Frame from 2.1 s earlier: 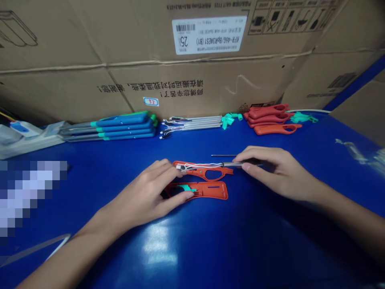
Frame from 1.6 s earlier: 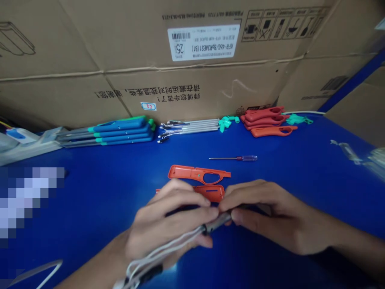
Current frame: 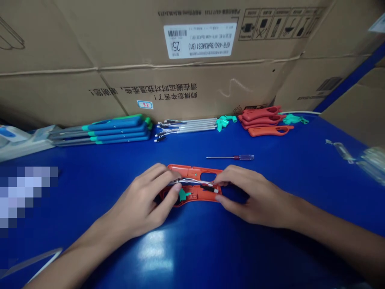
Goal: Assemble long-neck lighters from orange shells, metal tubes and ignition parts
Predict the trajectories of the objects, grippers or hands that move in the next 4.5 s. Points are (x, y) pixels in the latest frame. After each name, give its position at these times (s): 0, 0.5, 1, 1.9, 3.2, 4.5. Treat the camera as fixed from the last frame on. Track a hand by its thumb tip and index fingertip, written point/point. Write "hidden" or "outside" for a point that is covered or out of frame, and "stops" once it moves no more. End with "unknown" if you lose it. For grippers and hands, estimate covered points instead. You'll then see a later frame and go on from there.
metal tube with ignition wires: (176, 182) (162, 186) (161, 198) (175, 188) (121, 198) (105, 204)
left hand: (177, 185)/(183, 181) (168, 190)/(169, 191) (170, 197)/(167, 200) (169, 190)/(175, 193) (189, 198)/(187, 192) (178, 199)/(178, 194)
right hand: (220, 194)/(214, 188) (204, 191)/(199, 195) (206, 197)/(197, 201) (208, 198)/(198, 200) (208, 191)/(199, 194) (204, 195)/(199, 200)

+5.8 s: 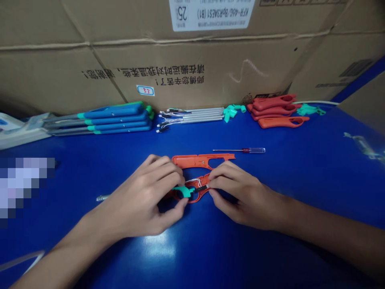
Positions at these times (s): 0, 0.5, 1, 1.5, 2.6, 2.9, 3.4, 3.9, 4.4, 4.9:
metal tube with ignition wires: (102, 197) (119, 194) (124, 193) (120, 195) (106, 198) (107, 198) (105, 199) (104, 200) (102, 202) (107, 200)
left hand: (185, 196)/(186, 191) (192, 192)/(196, 194) (196, 191)/(200, 191) (193, 193)/(198, 190) (185, 187)/(186, 190) (186, 186)/(188, 189) (187, 188)/(188, 190) (188, 187)/(189, 192) (190, 191)/(191, 189) (193, 199)/(194, 190)
right hand: (213, 191)/(209, 197) (213, 192)/(204, 190) (213, 189)/(203, 190) (213, 189)/(203, 195) stops

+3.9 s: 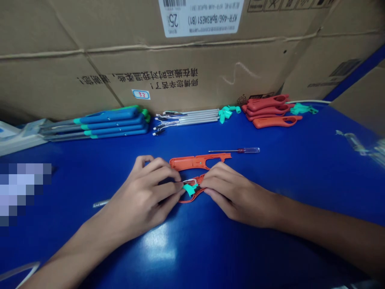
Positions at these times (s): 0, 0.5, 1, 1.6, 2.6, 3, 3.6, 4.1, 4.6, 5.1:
metal tube with ignition wires: (101, 204) (99, 206) (104, 204) (105, 203) (118, 204) (105, 205) (112, 201) (186, 193) (107, 213) (191, 193)
orange shell with green trigger: (197, 187) (197, 187) (197, 187) (197, 187) (203, 203) (201, 204) (205, 201) stops
left hand: (184, 189)/(185, 193) (186, 192)/(187, 190) (189, 200)/(190, 191) (191, 202)/(189, 195) (203, 217)/(201, 202) (178, 197)/(190, 189) (182, 193)/(182, 198) (182, 194)/(181, 199) (186, 200)/(192, 199) (185, 198)/(189, 200)
right hand: (208, 191)/(201, 194) (208, 192)/(201, 194) (208, 192)/(201, 195) (206, 196)/(202, 198) (212, 214)/(210, 213) (210, 212)/(200, 211) (217, 211)/(207, 205) (214, 207)/(203, 197) (214, 206)/(205, 198) (215, 207)/(206, 199)

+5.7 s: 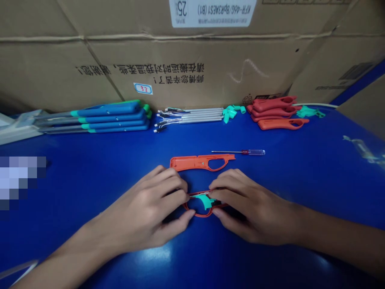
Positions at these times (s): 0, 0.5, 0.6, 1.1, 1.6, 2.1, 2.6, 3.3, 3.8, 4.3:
metal tube with ignition wires: (181, 199) (171, 202) (171, 202) (175, 189) (177, 189) (175, 189) (178, 191) (180, 191) (178, 192) (121, 194)
orange shell with green trigger: (209, 203) (209, 203) (209, 203) (210, 195) stops
left hand: (190, 209)/(189, 206) (175, 203)/(173, 208) (175, 203)/(175, 206) (174, 192)/(178, 194) (174, 193)/(179, 194) (177, 191)/(183, 192) (177, 195)/(184, 195) (178, 194)/(179, 201) (183, 197)/(183, 194) (192, 207)/(197, 194)
right hand: (219, 211)/(210, 203) (218, 210)/(209, 201) (218, 210)/(210, 202) (220, 201)/(211, 196) stops

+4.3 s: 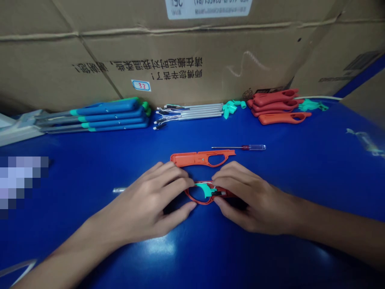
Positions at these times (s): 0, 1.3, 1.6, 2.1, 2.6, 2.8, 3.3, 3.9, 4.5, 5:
metal tube with ignition wires: (120, 190) (122, 190) (122, 190) (122, 191) (121, 191) (121, 191) (119, 191) (114, 190) (165, 185) (118, 189)
orange shell cover half: (202, 158) (202, 158) (202, 158) (202, 158) (202, 158) (202, 158) (203, 156) (208, 149) (206, 152) (194, 154)
left hand: (192, 202)/(196, 190) (195, 201)/(197, 192) (194, 202)/(199, 194) (194, 201)/(197, 192) (191, 200)/(198, 185) (197, 205)/(199, 190) (195, 204)/(199, 188) (191, 201)/(195, 185) (181, 181)/(185, 171) (188, 191)/(192, 169)
right hand: (219, 198)/(209, 195) (219, 199)/(210, 197) (220, 199)/(211, 197) (219, 199)/(210, 194) (219, 199)/(210, 195) (219, 198)/(211, 195) (236, 154)/(227, 150) (247, 142)/(236, 144) (248, 159)/(239, 160) (246, 143)/(234, 135)

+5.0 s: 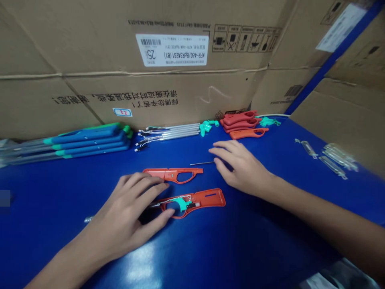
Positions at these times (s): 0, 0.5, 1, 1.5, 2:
clear plastic gas tank: (307, 148) (307, 148) (309, 147) (293, 158) (288, 159)
left hand: (168, 210)/(171, 187) (169, 213)/(175, 200) stops
right hand: (217, 159)/(208, 152) (284, 122)/(285, 118) (293, 138)/(295, 136) (276, 150)/(276, 149) (271, 153)/(271, 152)

